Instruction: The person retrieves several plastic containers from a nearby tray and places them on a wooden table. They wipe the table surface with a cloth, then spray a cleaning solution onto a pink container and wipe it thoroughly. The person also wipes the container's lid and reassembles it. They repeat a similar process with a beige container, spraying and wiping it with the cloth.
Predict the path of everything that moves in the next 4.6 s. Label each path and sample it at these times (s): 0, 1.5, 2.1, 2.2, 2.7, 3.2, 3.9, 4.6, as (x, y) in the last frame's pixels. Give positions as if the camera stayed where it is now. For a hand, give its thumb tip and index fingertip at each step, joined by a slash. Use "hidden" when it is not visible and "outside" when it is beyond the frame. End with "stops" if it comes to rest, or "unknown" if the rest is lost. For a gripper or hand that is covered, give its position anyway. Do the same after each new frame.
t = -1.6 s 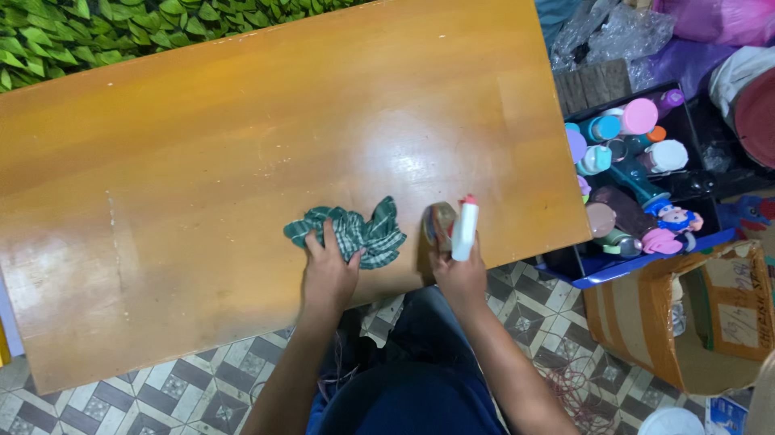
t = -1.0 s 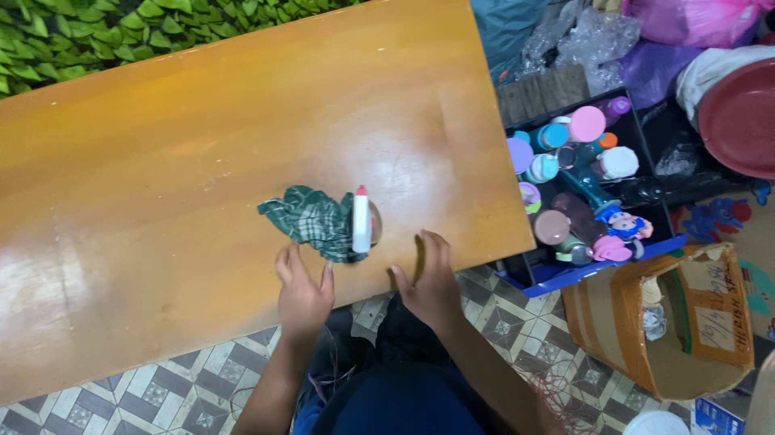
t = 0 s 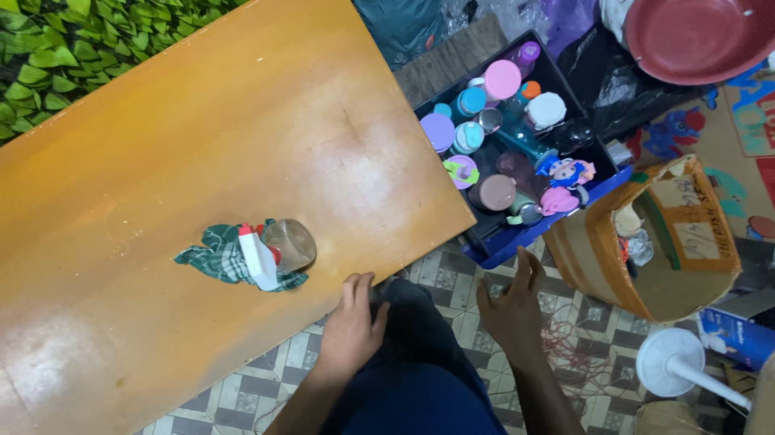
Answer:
pink plastic tumbler: hidden hidden hidden hidden hidden (423, 140) (398, 183) (280, 161)
round lavender lid: (436, 132) (436, 132) (436, 132) (436, 132) (447, 134) (448, 136) (390, 171) (250, 147)
left hand: (385, 306)/(367, 272) (456, 212)/(435, 190) (443, 212)/(421, 187) (437, 217)/(416, 192) (413, 219)/(392, 195) (434, 193)/(378, 157) (395, 199)/(352, 166) (369, 245)/(357, 217)
right hand: (481, 282)/(524, 248) (500, 193)/(516, 159) (444, 174)/(446, 130) (442, 174)/(445, 133) (444, 161)/(457, 123) (446, 166)/(462, 120) (403, 194)/(393, 168) (273, 182)/(278, 165)

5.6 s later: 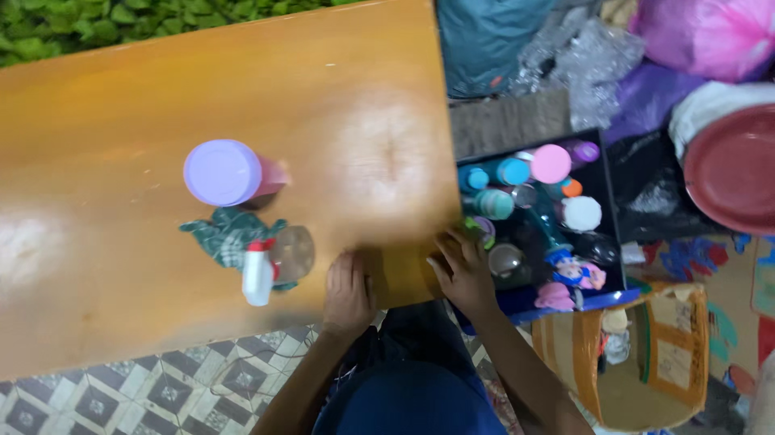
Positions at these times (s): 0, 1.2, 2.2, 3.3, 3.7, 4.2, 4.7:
beige lidded container: (505, 260) (522, 255) (305, 167) (294, 178) stops
mint green flip-top bottle: (494, 204) (494, 204) (494, 204) (494, 204) (494, 204) (482, 198) (492, 181)
left hand: (369, 281)/(359, 254) (401, 276)/(393, 246) (376, 270)/(363, 245) (471, 278)/(463, 252) (485, 278)/(478, 260) (456, 280)/(449, 262) (380, 274)/(368, 261)
right hand: (430, 260)/(437, 238) (501, 277)/(552, 233) (297, 196)/(303, 138) (563, 276)/(606, 265) (549, 268)/(583, 249) (475, 208)/(500, 183) (488, 198)/(522, 170)

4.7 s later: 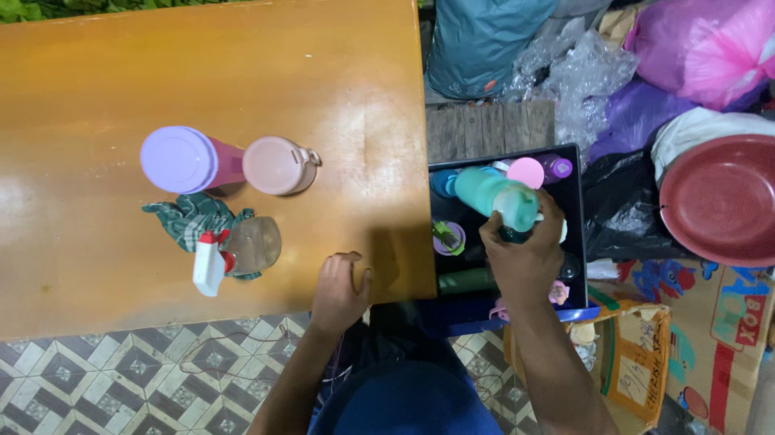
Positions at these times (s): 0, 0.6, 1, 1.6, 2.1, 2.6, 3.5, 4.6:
mint green flip-top bottle: (498, 197) (356, 155) (352, 150) (369, 143) stops
black bottle: (567, 267) (567, 267) (567, 267) (567, 267) (591, 273) (643, 289) (431, 159) (363, 162)
left hand: (368, 272)/(358, 257) (356, 280)/(342, 255) (355, 280)/(344, 258) (383, 282)/(376, 261) (496, 291)/(498, 266) (499, 291)/(501, 264) (373, 322)/(375, 294) (210, 370)/(199, 343)
right hand: (491, 214)/(531, 191) (339, 173)/(356, 128) (336, 181)/(364, 121) (518, 279)/(545, 262) (579, 278)/(628, 267) (625, 291)/(696, 288) (416, 176)/(450, 127) (316, 304)/(326, 283)

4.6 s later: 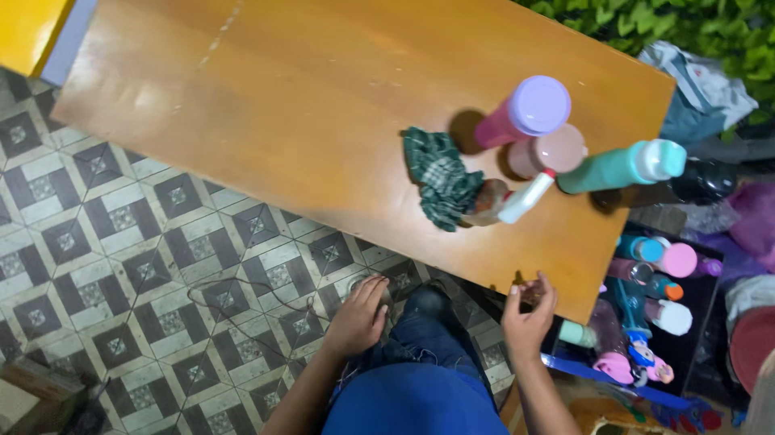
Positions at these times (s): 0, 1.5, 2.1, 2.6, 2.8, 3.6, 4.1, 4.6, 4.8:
green plaid cloth: (440, 176) (412, 161) (267, 146) (287, 158) (245, 141) (277, 155) (317, 149) (282, 135) (370, 96)
left hand: (384, 308)/(385, 279) (279, 184)/(255, 147) (245, 161)/(233, 116) (289, 174)/(295, 131) (244, 155)/(241, 115) (274, 173)/(288, 159) (213, 129)/(202, 94) (202, 133)/(192, 96) (201, 131)/(192, 94)
right hand: (514, 289)/(536, 274) (380, 182)/(401, 156) (252, 174)/(254, 144) (335, 179)/(366, 156) (337, 177)/(362, 153) (249, 160)/(280, 137) (322, 152)/(355, 133) (267, 153)/(290, 123) (360, 104)/(393, 86)

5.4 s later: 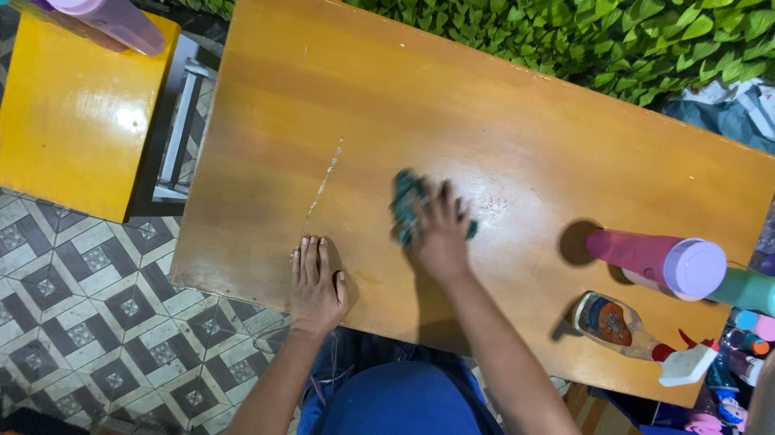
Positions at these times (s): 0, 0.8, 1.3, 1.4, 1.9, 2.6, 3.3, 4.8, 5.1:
green plaid cloth: (418, 205) (531, 312) (546, 308) (552, 326) stops
pink plastic tumbler: (632, 254) (632, 254) (632, 254) (632, 254) (639, 251) (520, 250) (478, 278) (433, 292) (440, 291)
round lavender lid: (696, 268) (696, 268) (696, 268) (696, 268) (702, 262) (552, 267) (490, 289) (484, 289) (499, 289)
left hand: (341, 275)/(320, 240) (350, 274)/(326, 242) (354, 276)/(330, 244) (354, 276)/(330, 243) (351, 278)/(329, 246) (398, 275)/(373, 245) (421, 289)/(394, 251) (401, 267)/(395, 276) (412, 281)/(403, 272)
right hand: (406, 240)/(413, 197) (523, 322)/(547, 305) (529, 322)/(558, 303) (549, 319)/(577, 304) (648, 270)/(733, 246) (523, 286)/(576, 244) (472, 310)/(513, 265) (492, 290)/(488, 274) (508, 274)/(481, 271)

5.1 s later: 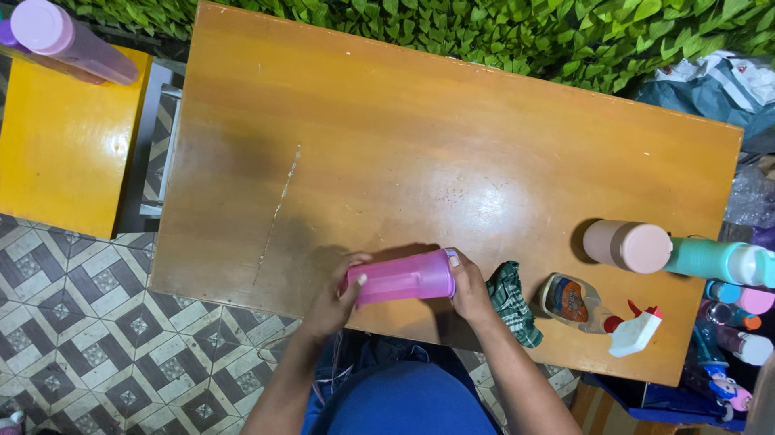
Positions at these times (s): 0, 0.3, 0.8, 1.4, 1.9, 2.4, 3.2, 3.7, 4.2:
pink plastic tumbler: (398, 278) (402, 274) (400, 277) (386, 270) (366, 260) (376, 257) (388, 274) (386, 271) (382, 266)
round lavender lid: (451, 272) (459, 272) (456, 274) (461, 262) (457, 224) stops
left hand: (359, 268)/(359, 261) (368, 280)/(366, 257) (368, 271)/(364, 275) (339, 263)/(351, 286) (319, 262)/(338, 282) (328, 267)/(355, 282) (395, 295)/(399, 276) (387, 294)/(391, 285) (389, 288)/(391, 279)
right hand: (452, 255)/(432, 256) (460, 258)/(439, 256) (452, 268)/(440, 255) (464, 252)/(454, 236) (433, 237)/(471, 205) (434, 256)/(464, 226) (405, 281)/(418, 257) (406, 299)/(409, 278) (432, 321)/(439, 301)

